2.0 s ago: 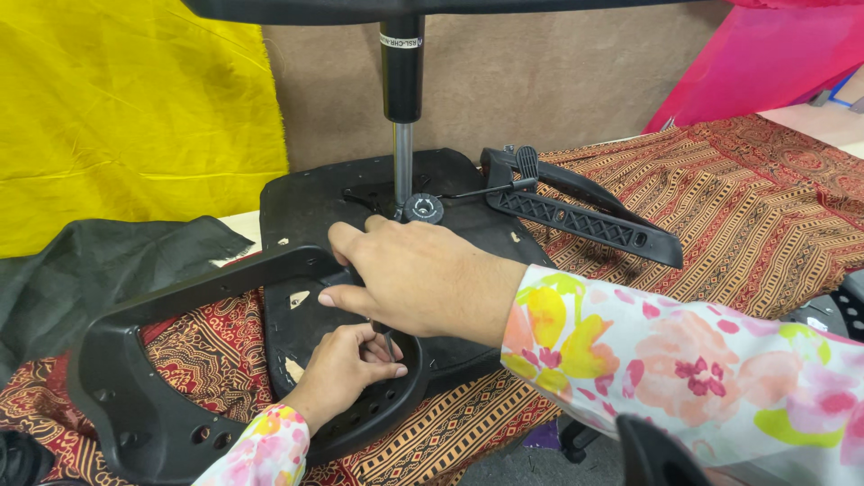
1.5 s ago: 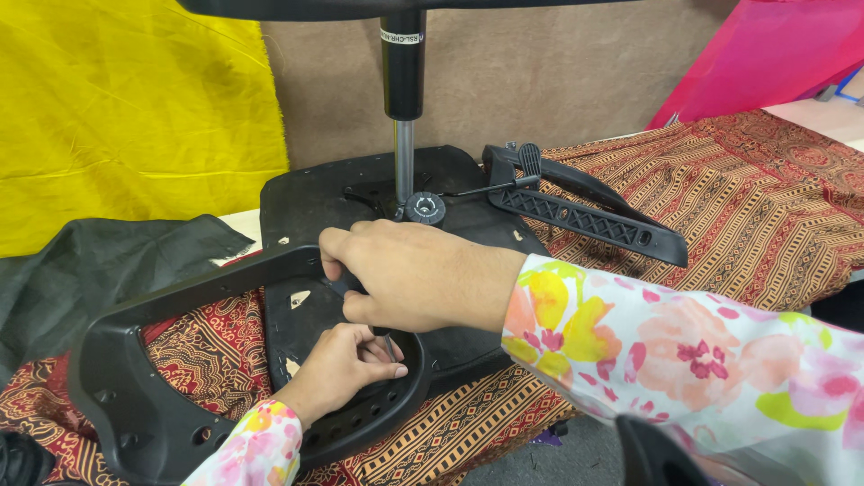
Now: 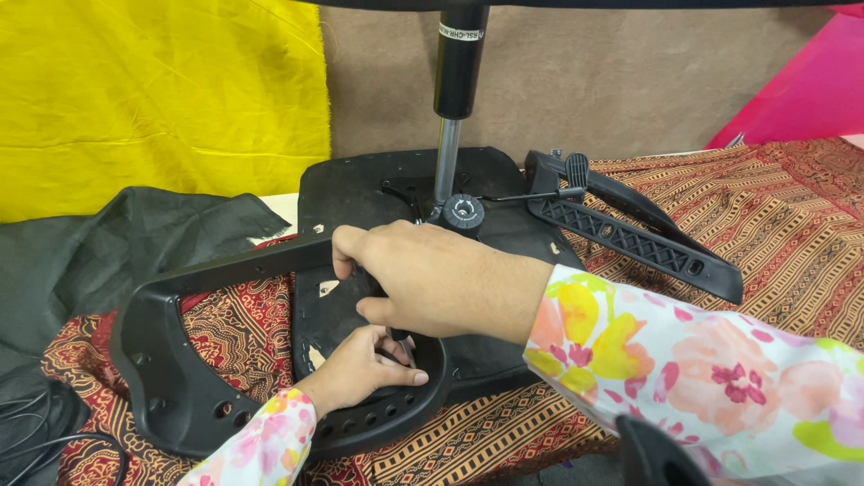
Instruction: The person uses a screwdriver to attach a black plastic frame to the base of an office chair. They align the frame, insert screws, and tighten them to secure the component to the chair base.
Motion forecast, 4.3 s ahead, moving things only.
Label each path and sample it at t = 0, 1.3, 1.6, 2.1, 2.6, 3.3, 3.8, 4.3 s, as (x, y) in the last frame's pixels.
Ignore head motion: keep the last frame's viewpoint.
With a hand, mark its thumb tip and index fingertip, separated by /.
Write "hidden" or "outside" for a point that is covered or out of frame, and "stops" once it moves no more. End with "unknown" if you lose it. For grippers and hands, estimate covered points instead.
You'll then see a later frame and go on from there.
black-handled screwdriver: (378, 294) (334, 290) (348, 299) (328, 290) (346, 301) (377, 295) (382, 298) (380, 319)
left hand: (420, 380)/(415, 355) (401, 298)/(407, 296) (401, 299)/(405, 298) (398, 303)/(400, 303) (396, 305)/(397, 306) (398, 309)/(396, 311) (382, 313)/(373, 308) (380, 315)/(367, 298)
right hand: (371, 313)/(356, 271) (328, 291)/(320, 258) (335, 288)/(352, 283) (337, 285)/(345, 272) (344, 310)/(351, 281) (371, 329)/(353, 293) (387, 318)/(371, 292) (389, 346)/(367, 310)

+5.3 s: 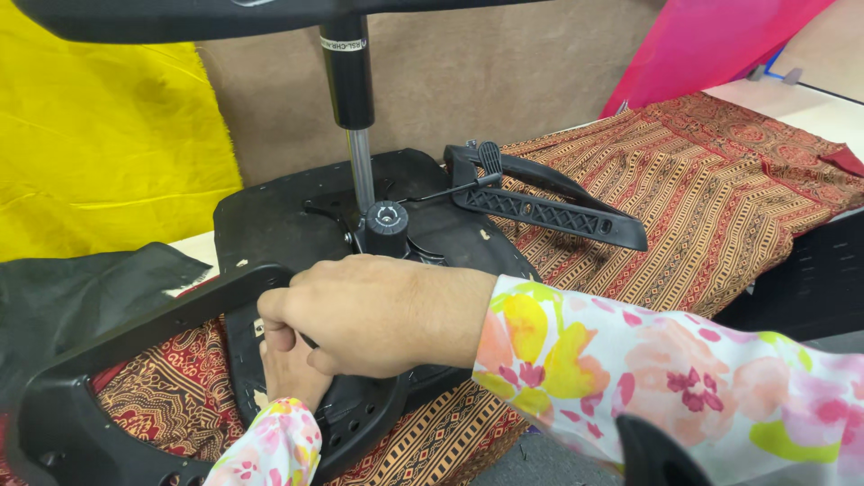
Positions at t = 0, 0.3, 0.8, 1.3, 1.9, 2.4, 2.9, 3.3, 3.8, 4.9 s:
black-handled screwdriver: (309, 340) (307, 337) (304, 332) (303, 348) (307, 347) (305, 334) (307, 350) (307, 352) (306, 352) (293, 350)
right hand: (310, 360)/(289, 338) (293, 363)/(308, 312) (293, 362)/(303, 308) (311, 361)/(289, 340) (320, 363)/(291, 344) (308, 355)/(296, 336) (312, 369)/(301, 349) (311, 375)/(303, 355) (309, 374)/(300, 354) (312, 359)/(285, 354)

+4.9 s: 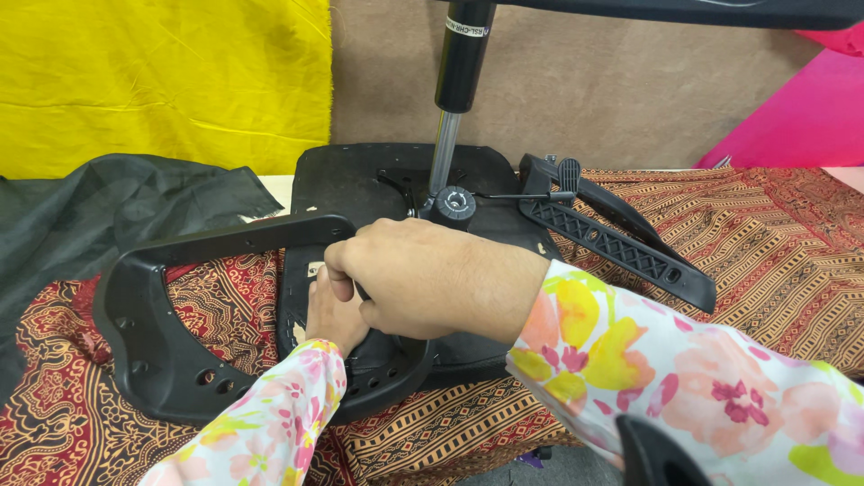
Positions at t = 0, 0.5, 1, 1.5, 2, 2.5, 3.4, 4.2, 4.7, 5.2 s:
black-handled screwdriver: (362, 290) (364, 275) (368, 271) (370, 276) (370, 271) (373, 272) (368, 295) hidden hidden (372, 278)
right hand: (377, 302)/(353, 292) (365, 282)/(379, 264) (370, 280)/(383, 266) (372, 288)/(379, 277) (372, 285)/(386, 271) (373, 285)/(389, 271) (376, 302)/(366, 289) (359, 306)/(377, 262) (365, 317)/(374, 271) (375, 296)/(378, 266)

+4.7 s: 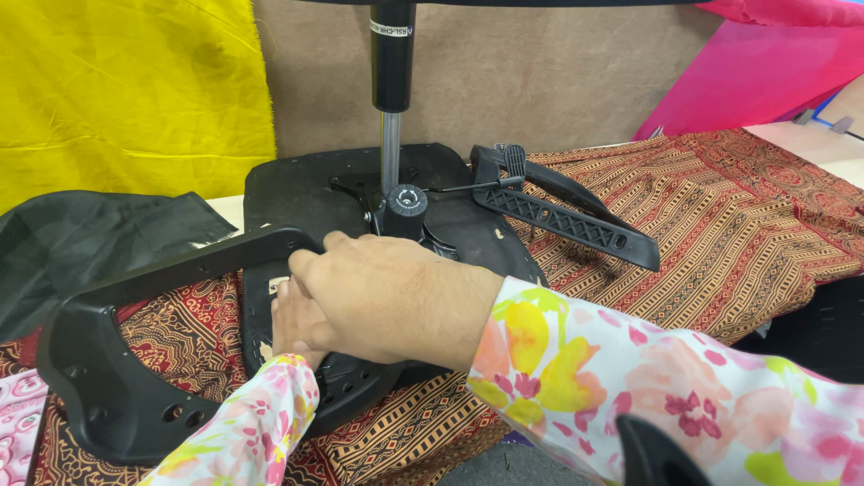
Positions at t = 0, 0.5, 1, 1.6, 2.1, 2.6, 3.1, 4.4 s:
black-handled screwdriver: hidden (327, 292) (327, 300) (326, 286) (325, 289) (324, 293) (322, 296) (347, 302)
right hand: (324, 332)/(329, 284) (331, 309)/(333, 279) (333, 318)/(328, 289) (329, 307)/(342, 275) (328, 309)/(334, 279) (319, 312)/(335, 276) (313, 324)/(328, 279) (348, 325)/(322, 302)

